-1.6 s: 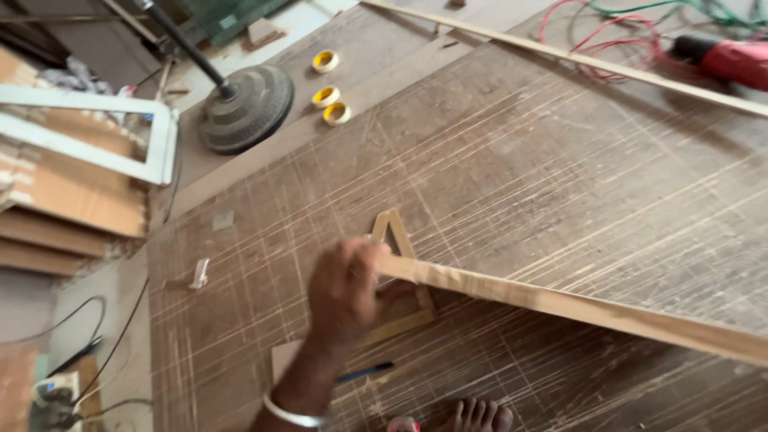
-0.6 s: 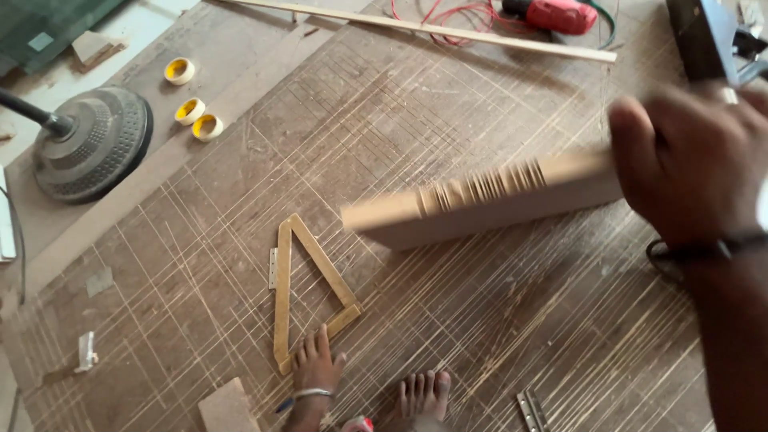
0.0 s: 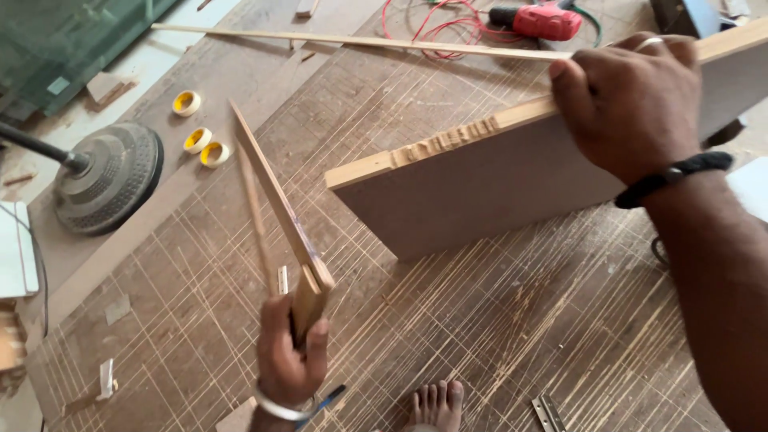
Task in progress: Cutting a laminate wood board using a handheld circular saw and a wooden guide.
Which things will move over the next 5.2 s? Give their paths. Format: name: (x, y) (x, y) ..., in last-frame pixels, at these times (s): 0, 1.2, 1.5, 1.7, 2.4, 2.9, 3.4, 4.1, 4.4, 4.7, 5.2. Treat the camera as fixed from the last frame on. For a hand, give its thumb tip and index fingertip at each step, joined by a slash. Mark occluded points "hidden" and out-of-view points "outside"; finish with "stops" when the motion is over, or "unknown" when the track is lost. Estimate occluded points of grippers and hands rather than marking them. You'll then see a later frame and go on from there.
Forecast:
laminate wood board with kerfed edge: (516, 174) (532, 179) (517, 177) (521, 177) (596, 159) (568, 193) (444, 221) (502, 208) (524, 182) (505, 193) (489, 194)
triangular wooden guide: (288, 222) (415, 144) (273, 89) (337, 99) (405, 115) (373, 135) (429, 132) (452, 108) (455, 116) (442, 142) (435, 147)
left hand: (317, 315)/(307, 306) (392, 194)/(374, 159) (297, 181)/(259, 144) (344, 183)/(320, 125) (416, 174)/(454, 124) (356, 201)/(395, 164) (543, 281)/(524, 221) (604, 280)/(591, 222) (608, 256)/(590, 215) (596, 256)/(570, 247) (633, 264)/(556, 246)
right hand: (561, 66)/(576, 99) (541, 76)/(549, 97) (540, 83)/(547, 106) (537, 84)/(545, 102) outside outside/(728, 151) (708, 210)/(661, 208) (719, 255)/(679, 239) (701, 373)/(670, 381) (765, 417)/(723, 407) (716, 415)/(695, 411)

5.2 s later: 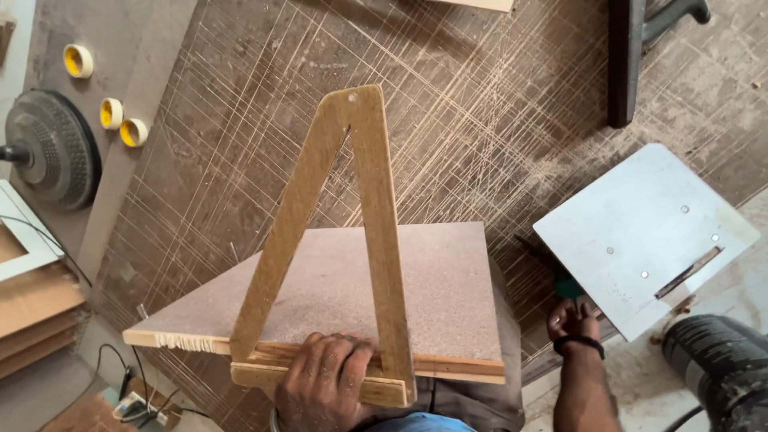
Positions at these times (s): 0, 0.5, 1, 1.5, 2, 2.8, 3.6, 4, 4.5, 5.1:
laminate wood board with kerfed edge: (326, 290) (331, 285) (337, 292) (315, 300) (265, 298) (278, 300) (277, 304) (272, 308) (274, 307) (274, 294)
triangular wooden guide: (290, 228) (296, 224) (304, 224) (313, 222) (299, 248) (308, 266) (307, 274) (301, 278) (303, 271) (299, 265)
teal circular saw with white base plate: (643, 242) (643, 240) (683, 213) outside outside outside outside outside outside outside
left hand: (395, 378)/(363, 343) (376, 361)/(368, 343) (406, 375)/(374, 331) (414, 370)/(378, 321) (413, 359)/(378, 308) (413, 353)/(392, 316) (400, 340)/(388, 329) (394, 343)/(383, 332) (403, 353)/(381, 329) (392, 326)/(382, 315)
right hand: (588, 303)/(574, 300) (592, 274)/(586, 256) (738, 282)/(719, 251) outside outside outside outside outside outside outside

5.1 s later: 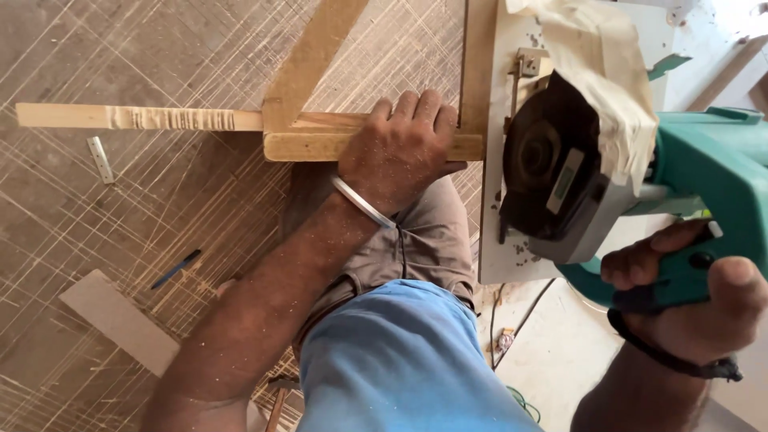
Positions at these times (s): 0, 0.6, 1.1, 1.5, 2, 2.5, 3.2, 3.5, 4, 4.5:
triangular wooden guide: (306, 62) (306, 58) (303, 60) (315, 52) (309, 50) (319, 51) (312, 51) (319, 44) (310, 44) (324, 34)
teal circular saw with white base plate: (624, 162) (628, 100) (625, 162) (633, 92) (629, 180) (635, 100) (624, 159) (631, 103) (623, 198) (636, 98)
left hand: (440, 127)/(432, 112) (448, 146)/(431, 112) (440, 129)/(432, 110) (459, 165)/(434, 117) (438, 119)/(435, 105) (455, 152)/(436, 113) (439, 128)/(433, 109) (460, 169)/(432, 113) (438, 115)/(430, 106) (461, 165)/(434, 115)
right hand: (721, 268)/(661, 259) (759, 165)/(688, 170) (729, 280)/(669, 265) (752, 155)/(686, 173) (730, 311)/(669, 288) (742, 171)/(683, 180) (720, 268)/(665, 251) (732, 167)/(679, 175) (714, 320)/(660, 291) (728, 157)/(680, 167)

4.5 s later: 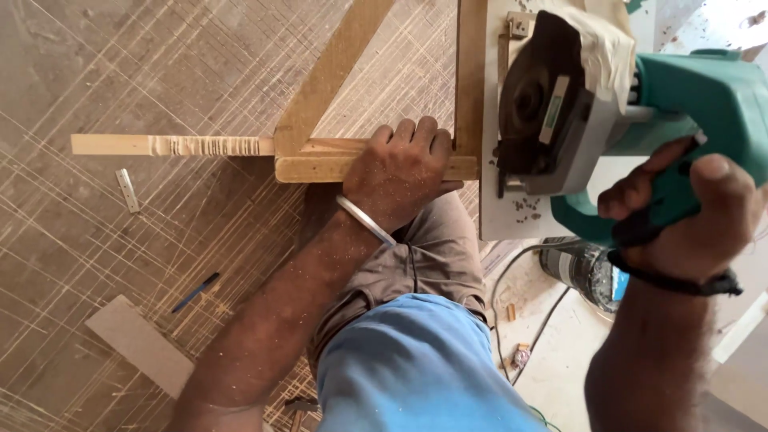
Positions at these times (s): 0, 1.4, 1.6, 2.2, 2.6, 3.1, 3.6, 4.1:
triangular wooden guide: (326, 72) (320, 65) (318, 67) (323, 65) (320, 72) (334, 65) (328, 65) (335, 58)
teal circular saw with white base plate: (612, 120) (601, 145) (603, 187) (593, 108) (607, 196) (600, 120) (605, 193) (594, 119)
left hand: (457, 184)/(430, 139) (453, 178)/(427, 130) (441, 152)/(426, 125) (452, 183)/(428, 136) (443, 153)/(426, 130) (455, 184)/(432, 136) (443, 155)/(429, 131) (453, 182)/(430, 139)
right hand: (697, 172)/(657, 180) (690, 226)/(648, 218) (690, 291)/(645, 267) (684, 141)/(639, 150) (689, 299)/(645, 281) (691, 157)/(645, 166) (690, 295)/(649, 278) (685, 154)/(640, 163)

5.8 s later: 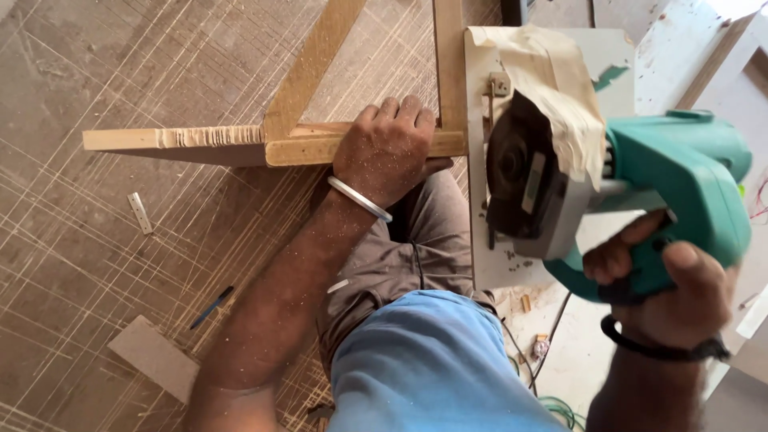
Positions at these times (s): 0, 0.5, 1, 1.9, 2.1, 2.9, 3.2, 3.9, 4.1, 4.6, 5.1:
triangular wooden guide: (308, 66) (322, 62) (313, 67) (308, 62) (306, 60) (315, 46) (314, 45) (312, 43) (314, 44) (315, 42) (307, 45)
teal circular saw with white base plate: (586, 166) (584, 92) (589, 173) (576, 175) (576, 160) (583, 169) (578, 150) (578, 121) (581, 164) (570, 76) (576, 161)
left hand: (445, 159)/(414, 128) (449, 176)/(422, 133) (452, 169)/(415, 128) (444, 165)/(411, 124) (444, 162)/(412, 122) (446, 163)/(414, 121) (450, 158)/(416, 120) (444, 159)/(415, 118) (445, 159)/(413, 115) stops
right hand: (671, 253)/(637, 246) (672, 106)/(626, 124) (670, 257)/(636, 249) (666, 255)/(627, 243) (663, 234)/(625, 226) (674, 246)/(635, 236) (664, 218)/(627, 213) (665, 182)/(626, 184) (665, 243)/(627, 233) (656, 88)/(615, 110) (664, 239)/(627, 232)

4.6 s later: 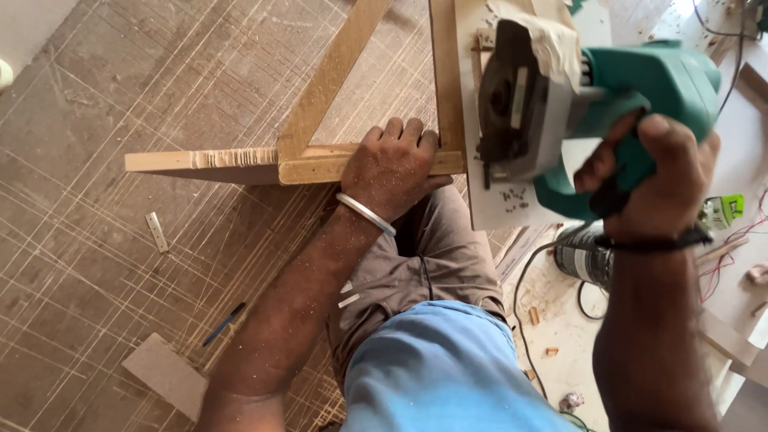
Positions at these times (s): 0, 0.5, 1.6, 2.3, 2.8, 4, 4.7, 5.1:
triangular wooden guide: (329, 77) (321, 80) (323, 84) (326, 79) (320, 84) (324, 79) (315, 85) (322, 78)
teal circular saw with white base plate: (570, 108) (580, 186) (584, 189) (573, 119) (577, 172) (580, 129) (583, 193) (572, 114)
right hand: (653, 120)/(615, 139) (670, 263)/(633, 255) (669, 270)/(636, 261) (653, 144)/(618, 158) (664, 241)/(626, 237) (662, 162)/(623, 173) (664, 283)/(631, 271) (659, 131)/(621, 155)

